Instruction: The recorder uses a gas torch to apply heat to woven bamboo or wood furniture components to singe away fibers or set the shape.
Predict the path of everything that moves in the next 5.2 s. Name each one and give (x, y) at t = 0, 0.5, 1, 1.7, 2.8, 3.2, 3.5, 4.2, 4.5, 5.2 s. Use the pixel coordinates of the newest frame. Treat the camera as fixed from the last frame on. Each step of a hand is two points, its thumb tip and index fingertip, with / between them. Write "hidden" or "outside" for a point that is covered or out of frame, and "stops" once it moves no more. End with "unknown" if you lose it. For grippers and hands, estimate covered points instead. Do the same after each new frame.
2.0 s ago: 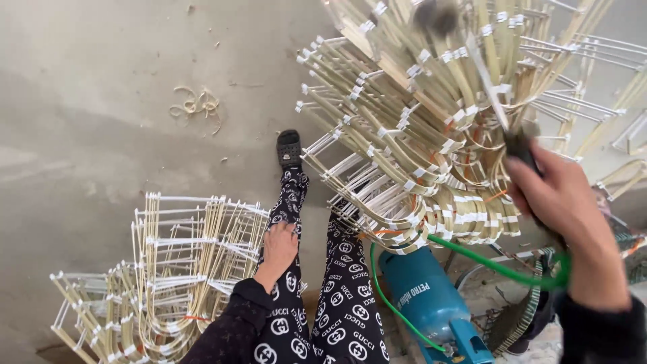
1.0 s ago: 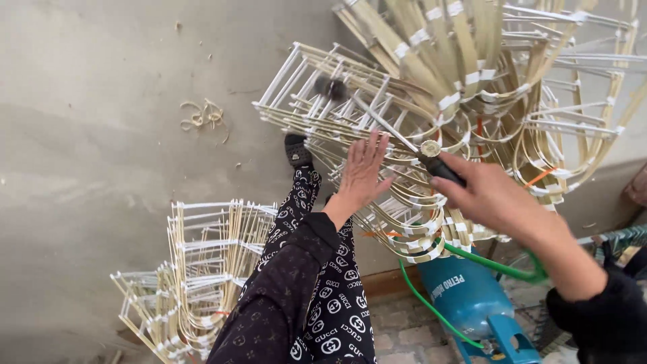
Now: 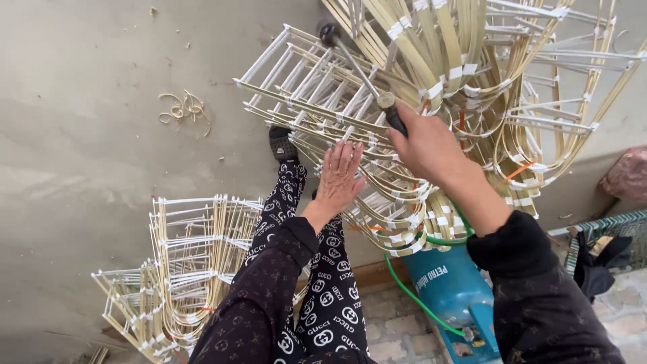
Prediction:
gas torch with green hose: (380, 98) (393, 85) (530, 131) (501, 113) (509, 87) (479, 54) (443, 146) (406, 46) (475, 220) (515, 193)
bundle of curved bamboo frames: (430, 116) (413, 111) (412, 116) (403, 111) (409, 106) (393, 93) (377, 100) (381, 107) (387, 109) (416, 123)
left hand: (365, 180)/(359, 146) (359, 170)/(355, 139) (433, 111)/(433, 66) (387, 143)/(387, 99) (406, 117)/(407, 83) (377, 94)/(385, 58) (345, 121)/(346, 90) (337, 129)/(344, 100) (332, 137)/(332, 106) (385, 104)/(395, 73)
right hand: (388, 135)/(395, 117) (398, 120)/(402, 109) (525, 170)/(523, 170) (501, 144)/(505, 144) (497, 123)/(497, 113) (485, 87)/(481, 82) (458, 182)/(455, 177) (411, 85)/(406, 79) (480, 258)/(480, 244) (504, 222)/(503, 220)

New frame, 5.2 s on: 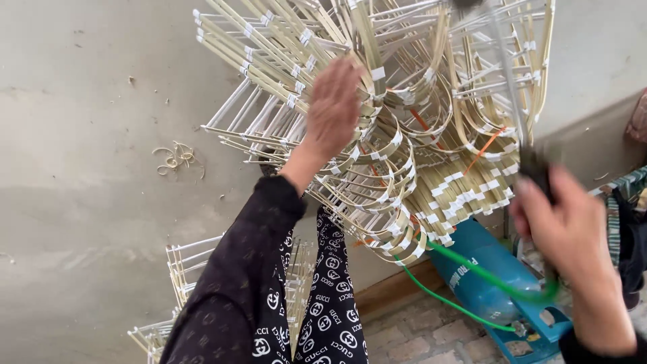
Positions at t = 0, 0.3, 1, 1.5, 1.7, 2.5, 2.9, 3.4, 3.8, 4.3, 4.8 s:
gas torch with green hose: (527, 154) (508, 62) (456, 87) (567, 66) (557, 60) (480, 38) (476, 42) (497, 141) (518, 97) (571, 190) (498, 107)
bundle of curved bamboo frames: (384, 111) (389, 98) (383, 102) (389, 114) (400, 108) (397, 101) (404, 105) (400, 104) (397, 108) (382, 107) (397, 108)
left hand: (360, 99)/(358, 66) (368, 104)/(362, 75) (353, 122)/(357, 92) (426, 105)/(439, 80) (384, 85)/(397, 65) (362, 119)/(381, 91) (365, 119)/(386, 87) (361, 117)/(374, 81) (356, 116)/(371, 77) (401, 107)/(412, 95) (352, 115)/(364, 86)
right hand: (522, 190)/(523, 188) (505, 98)/(500, 90) (470, 122)/(472, 106) (553, 92)/(542, 95) (557, 85)/(543, 76) (477, 63)/(466, 64) (485, 68)/(476, 75) (509, 165)/(498, 168) (519, 128)/(510, 125) (565, 216)/(557, 213) (497, 140)/(485, 134)

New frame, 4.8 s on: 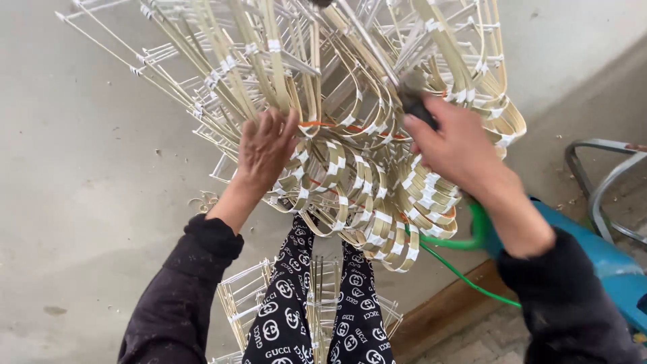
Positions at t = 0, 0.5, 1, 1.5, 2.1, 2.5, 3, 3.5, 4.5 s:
gas torch with green hose: (400, 89) (402, 76) (454, 147) (562, 168) (291, 126) (364, 145) (449, 213) (510, 229) (309, 146)
bundle of curved bamboo frames: (339, 116) (333, 128) (336, 131) (310, 145) (286, 168) (277, 172) (291, 179) (299, 168) (279, 173)
left hand: (296, 140)/(290, 112) (295, 144)/(290, 112) (298, 141)/(288, 96) (270, 197)/(245, 157) (270, 203)/(233, 176) (273, 206)/(239, 179) (268, 207)/(230, 178) (309, 168)/(283, 134) (261, 222)/(260, 201)
right hand: (408, 127)/(408, 120) (404, 107)/(403, 96) (467, 179)/(463, 178) (556, 215)/(552, 218) (301, 144)/(308, 138) (376, 178)/(380, 170) (463, 248)/(467, 239) (511, 273)/(507, 272) (320, 170)/(326, 156)

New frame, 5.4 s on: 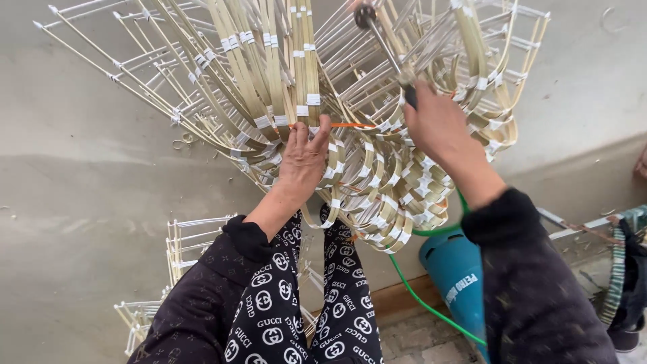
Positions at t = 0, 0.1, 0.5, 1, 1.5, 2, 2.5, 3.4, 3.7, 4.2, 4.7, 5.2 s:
gas torch with green hose: (400, 77) (387, 69) (487, 101) (594, 154) (626, 171) (521, 94) (641, 191) (548, 197) (542, 214) (517, 268) (531, 272) (511, 241)
bundle of curved bamboo frames: (334, 116) (331, 117) (337, 123) (365, 110) (391, 111) (358, 116) (358, 117) (305, 99) (335, 112) (348, 115) (338, 121) (329, 125)
left hand: (315, 150)/(320, 126) (317, 148)/(321, 125) (317, 154)/(323, 131) (408, 142)/(421, 107) (424, 130)/(469, 102) (397, 152)/(432, 126) (402, 147)/(398, 116) (248, 68)/(222, 55) (311, 88)/(300, 40) (354, 161)/(345, 122) unknown
right hand: (407, 107)/(418, 88) (393, 92)/(404, 82) (472, 132)/(471, 123) (593, 179)/(586, 167) (616, 200)/(606, 196) (524, 127)/(518, 105) (616, 223)/(608, 217) (549, 229)/(538, 221) (537, 238)/(528, 227) (523, 292)/(515, 288) (520, 289)/(515, 285) (512, 272)/(509, 273)

